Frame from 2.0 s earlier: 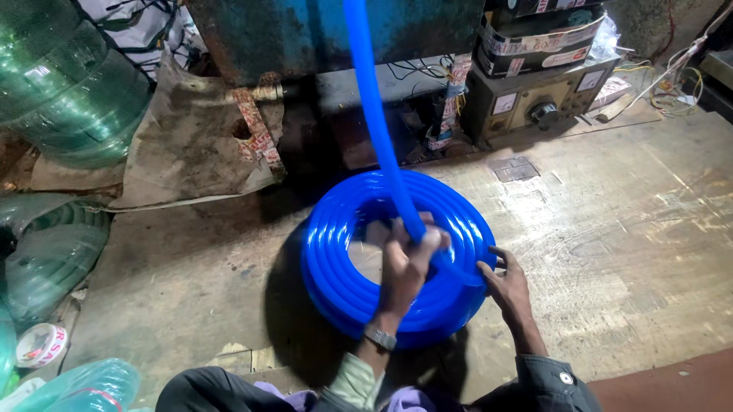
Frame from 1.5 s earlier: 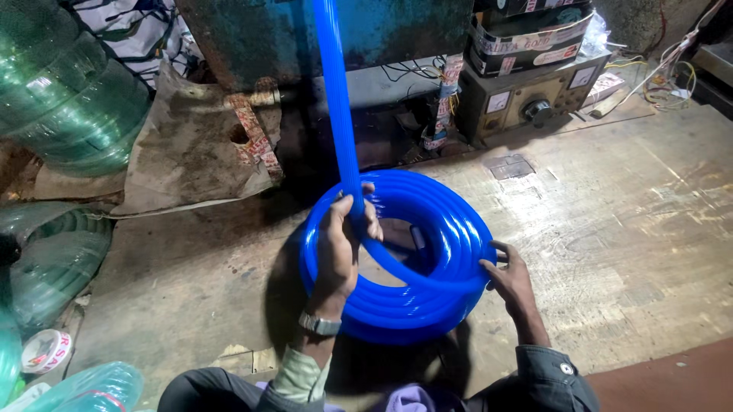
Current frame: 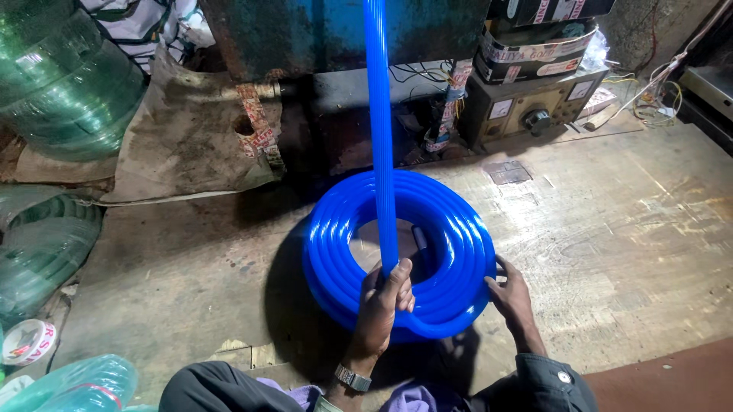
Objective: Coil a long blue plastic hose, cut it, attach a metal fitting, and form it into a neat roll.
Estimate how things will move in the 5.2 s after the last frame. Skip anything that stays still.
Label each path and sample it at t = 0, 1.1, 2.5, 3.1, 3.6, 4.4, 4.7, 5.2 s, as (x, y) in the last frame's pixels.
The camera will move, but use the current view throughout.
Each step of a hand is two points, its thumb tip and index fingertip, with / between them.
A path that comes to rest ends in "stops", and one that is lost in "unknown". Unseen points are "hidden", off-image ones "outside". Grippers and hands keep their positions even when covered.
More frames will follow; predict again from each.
left hand: (408, 261)/(398, 293) (360, 273)/(367, 301) (335, 260)/(343, 270) (307, 249)/(316, 271) (311, 247)/(316, 267) (311, 256)/(299, 259) (312, 255)/(287, 238) (309, 253)/(292, 238)
right hand: (484, 272)/(496, 252) (473, 279)/(491, 268) (458, 311)/(483, 285) (414, 339)/(418, 327) (396, 339)/(392, 325) (366, 330)/(358, 319) (349, 324)/(341, 308) (330, 312)/(330, 297)

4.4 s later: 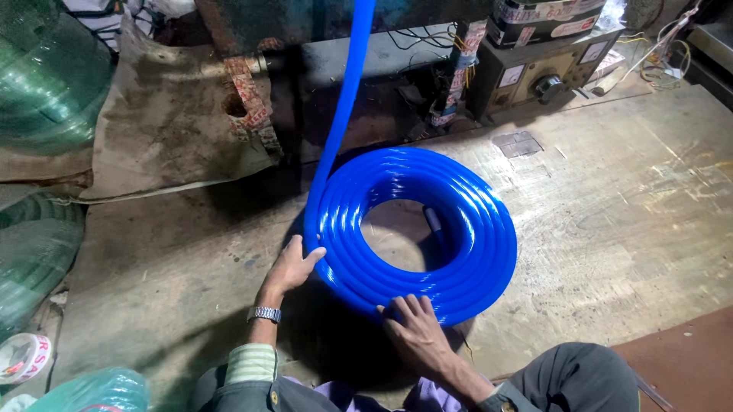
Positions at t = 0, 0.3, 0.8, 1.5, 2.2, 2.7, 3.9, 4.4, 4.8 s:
coiled blue hose: (411, 236) (413, 235) (413, 235) (413, 235) (411, 237) (395, 236) (405, 238) (417, 240) (415, 244)
left hand: (323, 247)/(310, 250) (324, 246)/(294, 228) (320, 243)/(299, 228) (317, 230)/(300, 214) (313, 232)/(307, 209) (311, 226)/(311, 211) (311, 208)/(319, 199) (321, 197)/(330, 184) (327, 186)/(338, 173)
right hand: (390, 322)/(381, 312) (371, 317)/(361, 300) (349, 305)/(347, 289) (344, 292)/(341, 276) (397, 211)/(423, 178) (341, 51)/(355, 20) (426, 84)/(437, 76) (437, 99)/(454, 84) (430, 114)/(449, 100)

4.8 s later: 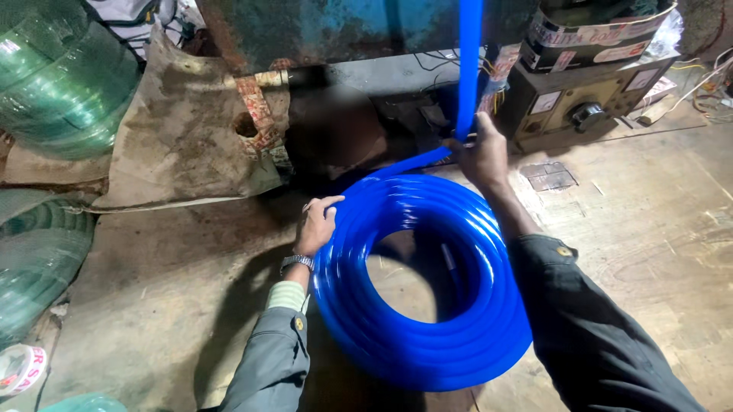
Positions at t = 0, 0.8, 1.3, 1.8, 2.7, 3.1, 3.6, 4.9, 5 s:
coiled blue hose: (421, 280) (423, 280) (425, 280) (429, 278) (430, 273) (445, 282) (449, 280) (442, 280) (440, 280)
left hand: (332, 209)/(344, 196) (330, 220)/(338, 203) (325, 231)/(331, 213) (321, 258)/(316, 234) (323, 278)/(316, 243) (505, 191)/(505, 186) (500, 149)/(493, 156) (481, 167)/(483, 163) (467, 166)/(464, 162)
right hand: (445, 141)/(467, 127) (455, 150)/(472, 134) (459, 165)/(476, 152) (470, 129)/(487, 108) (495, 179)/(512, 165) (479, 201)/(487, 183) (500, 209)/(509, 192) (490, 221)/(500, 203) (488, 226)/(494, 208)

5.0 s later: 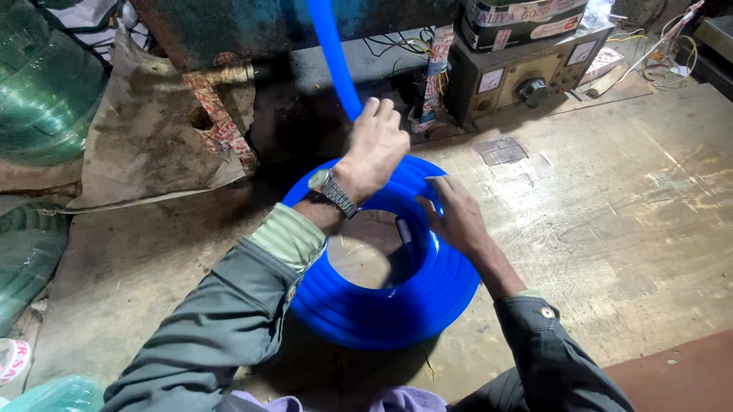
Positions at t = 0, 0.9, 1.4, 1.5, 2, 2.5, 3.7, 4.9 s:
coiled blue hose: (378, 251) (377, 246) (373, 243) (374, 243) (375, 243) (371, 245) (364, 246) (356, 245)
knife with red and white taped handle: hidden hidden hidden hidden (490, 250) (490, 235) (425, 218) (464, 233)
left hand: (395, 143)/(394, 140) (409, 150)/(430, 133) (478, 158)/(462, 138) (463, 150)/(459, 152) (433, 167)/(416, 173) (417, 172)/(391, 189) (427, 187)/(426, 160) (348, 202)/(367, 193)
right hand: (418, 198)/(423, 181) (422, 188)/(433, 178) (422, 191)/(422, 179) (422, 194)/(422, 183) (478, 253)/(485, 246) (473, 248)/(490, 253) (406, 226)/(413, 244) (451, 252)/(468, 230)

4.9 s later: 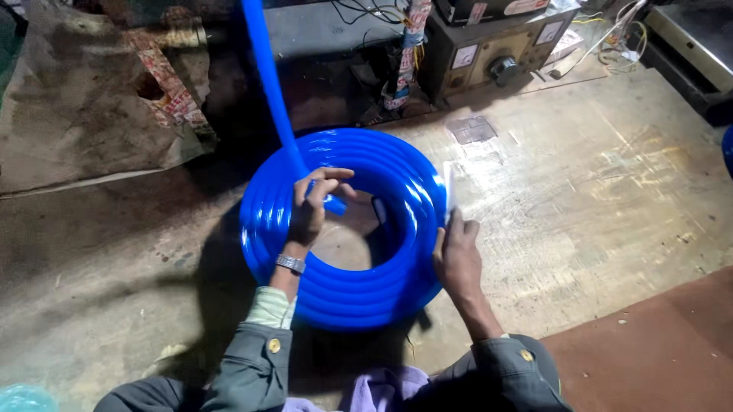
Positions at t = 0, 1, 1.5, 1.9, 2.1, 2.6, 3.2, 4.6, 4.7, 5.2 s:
coiled blue hose: (344, 228) (353, 221) (353, 221) (353, 221) (353, 221) (352, 227) (351, 232) (560, 183) (558, 169) (568, 177)
loose length of blue hose: (281, 120) (312, 109) (272, 130) (304, 117) (301, 119) (279, 114) (193, 156) (336, 185) (336, 175) (334, 156)
knife with red and white taped handle: (450, 212) (431, 222) stops
silver metal fitting: (380, 211) (370, 211) (377, 216) (394, 212) (402, 211) (475, 226) (474, 233) hidden hidden hidden
left hand: (334, 182)/(353, 173) (348, 210)/(357, 204) (399, 237)/(388, 228) (400, 248)/(389, 245) (394, 233)/(379, 235) (183, 141)/(193, 130) (234, 231)/(239, 237) (485, 132)/(474, 128) (481, 131)/(471, 126) (476, 141)/(473, 137)
right hand: (437, 231)/(452, 209) (365, 216)/(367, 201) (379, 174)/(370, 197) (357, 216)/(383, 240) (441, 157)/(425, 193) (447, 187)/(440, 218) (429, 194)/(431, 209) (636, 160)/(656, 183) (626, 153)/(665, 143) (509, 67)/(531, 68)

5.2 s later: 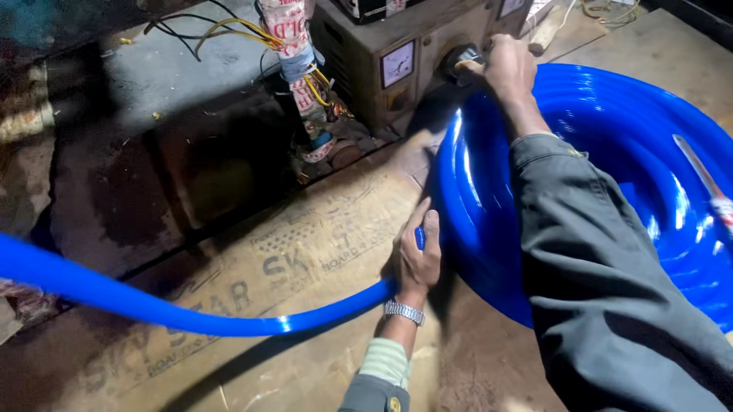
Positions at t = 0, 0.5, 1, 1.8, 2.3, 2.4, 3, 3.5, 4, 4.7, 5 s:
loose length of blue hose: (189, 319) (263, 358) (231, 353) (192, 375) outside outside (147, 326) outside outside outside outside
silver metal fitting: hidden hidden hidden hidden (315, 397) outside outside outside outside outside outside
black control knob: (463, 63) (457, 64) (456, 64) (450, 74) (360, 157) stops
left hand: (432, 214)/(429, 198) (425, 213)/(426, 201) (421, 212)/(426, 200) (404, 219)/(416, 211) outside/(220, 403) outside outside outside outside outside outside
right hand: (458, 66)/(490, 60) (451, 70)/(480, 52) (450, 67)/(480, 52) (465, 76)/(473, 72) (265, 389)/(279, 364) outside outside outside outside outside outside

